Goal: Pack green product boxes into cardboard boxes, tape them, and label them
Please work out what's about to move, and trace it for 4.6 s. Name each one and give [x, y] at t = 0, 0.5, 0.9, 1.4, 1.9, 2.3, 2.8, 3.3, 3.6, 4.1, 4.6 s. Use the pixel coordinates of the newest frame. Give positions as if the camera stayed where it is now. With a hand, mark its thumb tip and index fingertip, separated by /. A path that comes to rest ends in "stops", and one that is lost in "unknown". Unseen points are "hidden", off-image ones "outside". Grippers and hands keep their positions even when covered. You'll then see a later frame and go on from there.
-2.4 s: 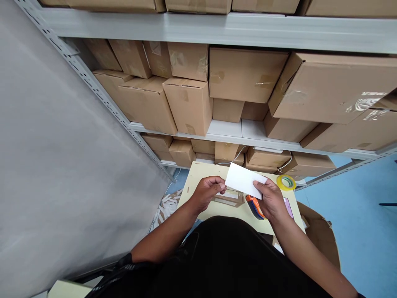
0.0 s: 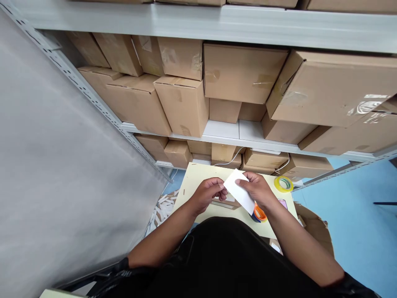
white adhesive label: [239, 190] [240, 194] [241, 196] [240, 195] [243, 198] [241, 198] [230, 197] [230, 199] [224, 196] [219, 191] [210, 190]
white label backing paper: hidden hidden hidden hidden hidden hidden hidden [218, 193] [205, 208] [158, 215] hidden
left hand: [225, 185]/[224, 189] [226, 187]/[224, 191] [228, 191]/[226, 194] [224, 188]/[225, 195] [230, 198]/[228, 201] [229, 197]/[228, 201] [231, 199]/[231, 202] [224, 202]/[225, 205] [194, 209]/[194, 212] [153, 219]/[151, 224] [151, 200]/[153, 203]
right hand: [236, 180]/[239, 182] [237, 183]/[240, 186] [237, 187]/[241, 189] [249, 201]/[243, 201] [252, 203]/[246, 204] [248, 206]/[241, 202] [234, 202]/[232, 201] [235, 195]/[234, 200] [235, 185]/[235, 188] [223, 183]/[224, 185] [217, 184]/[218, 189]

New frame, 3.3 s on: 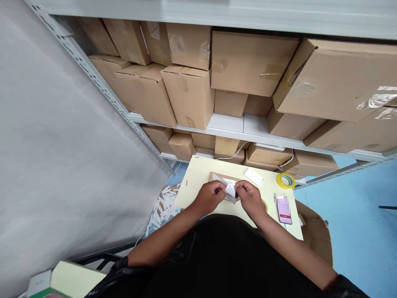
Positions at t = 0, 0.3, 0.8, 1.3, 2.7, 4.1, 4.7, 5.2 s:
white adhesive label: [230, 190] [225, 187] [220, 182] [211, 180] [226, 183] [222, 183] [232, 171] [276, 177]
white label backing paper: [219, 183] [206, 197] [160, 202] hidden hidden hidden hidden hidden
small taped cardboard box: [225, 184] [225, 184] [225, 184] [225, 184] [225, 184] [221, 186] [231, 173] [272, 179]
left hand: [224, 191]/[225, 195] [195, 198]/[195, 200] [155, 206]/[154, 211] [154, 189]/[156, 191] [214, 183]/[213, 187] [214, 179]/[209, 179] [217, 169]/[217, 160] [260, 172]/[256, 165]
right hand: [235, 186]/[234, 191] [236, 177]/[236, 180] [224, 174]/[225, 177] [218, 175]/[219, 180] [238, 188]/[238, 196] [234, 182]/[238, 186] unknown

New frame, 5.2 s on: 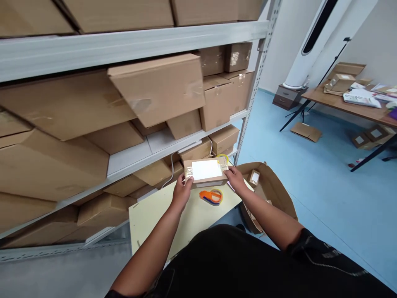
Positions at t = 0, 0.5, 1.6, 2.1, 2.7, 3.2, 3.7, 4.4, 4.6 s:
white adhesive label: [207, 169] [269, 160] hidden hidden hidden hidden hidden hidden hidden
small taped cardboard box: [207, 172] [265, 164] hidden hidden hidden hidden hidden hidden hidden
left hand: [191, 177]/[188, 172] [254, 161]/[251, 155] [238, 176]/[236, 175] [199, 243]/[197, 237] outside outside unknown
right hand: [226, 170]/[224, 169] [289, 169]/[283, 168] unknown

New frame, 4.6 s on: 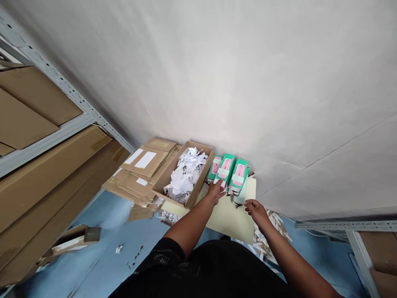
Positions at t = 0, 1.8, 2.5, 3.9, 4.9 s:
green product box: [225, 168] [255, 247] outside outside outside
right hand: [246, 203]/[245, 204] [279, 264]/[276, 257] outside outside outside

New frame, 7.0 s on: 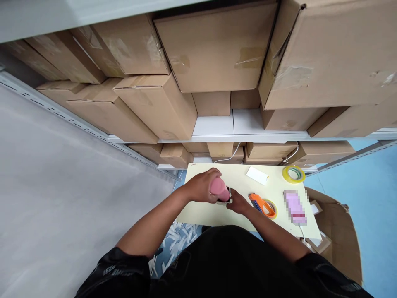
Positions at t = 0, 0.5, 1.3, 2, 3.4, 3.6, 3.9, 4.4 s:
green product box: [225, 199] [226, 194] [214, 209] stops
pink bottle with strap: [219, 188] [205, 186] [217, 179] [219, 203] [232, 212] [222, 213] [223, 210] [227, 207]
left hand: [214, 197]/[221, 180] [186, 190]/[192, 184] [208, 203]/[212, 185] [206, 215]/[221, 206] [221, 234]/[229, 213] [214, 233]/[223, 212] [205, 227]/[223, 211] [212, 219]/[235, 220]
right hand: [228, 206]/[226, 190] [232, 202]/[232, 182] [217, 179]/[221, 171] [228, 197]/[221, 190] [232, 216]/[234, 193] [222, 219]/[225, 196] [223, 212]/[228, 192] [236, 206]/[232, 192]

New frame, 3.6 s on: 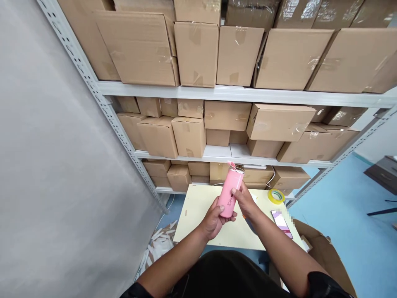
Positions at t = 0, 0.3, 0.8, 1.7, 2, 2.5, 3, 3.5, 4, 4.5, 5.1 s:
pink bottle with strap: [230, 193] [231, 190] [233, 189] [236, 198] [235, 195] [235, 197] [233, 204] [232, 208] [235, 204] [247, 210] [244, 192]
left hand: [225, 206]/[229, 199] [220, 200]/[229, 197] [224, 196]/[238, 202] [233, 213]/[238, 199] [241, 215]/[236, 194] [240, 216]/[234, 196] [233, 214]/[237, 200] [232, 216]/[237, 205] [230, 207]/[238, 209] [218, 207]/[222, 202] [228, 205]/[226, 194]
right hand: [232, 188]/[231, 182] [232, 187]/[233, 180] [239, 183]/[235, 181] [241, 189]/[237, 183] [232, 195]/[237, 181] [229, 197]/[236, 184] [232, 199]/[233, 187] [236, 196]/[231, 192] [238, 191]/[236, 193] [249, 199]/[250, 202] [249, 185]/[250, 188]

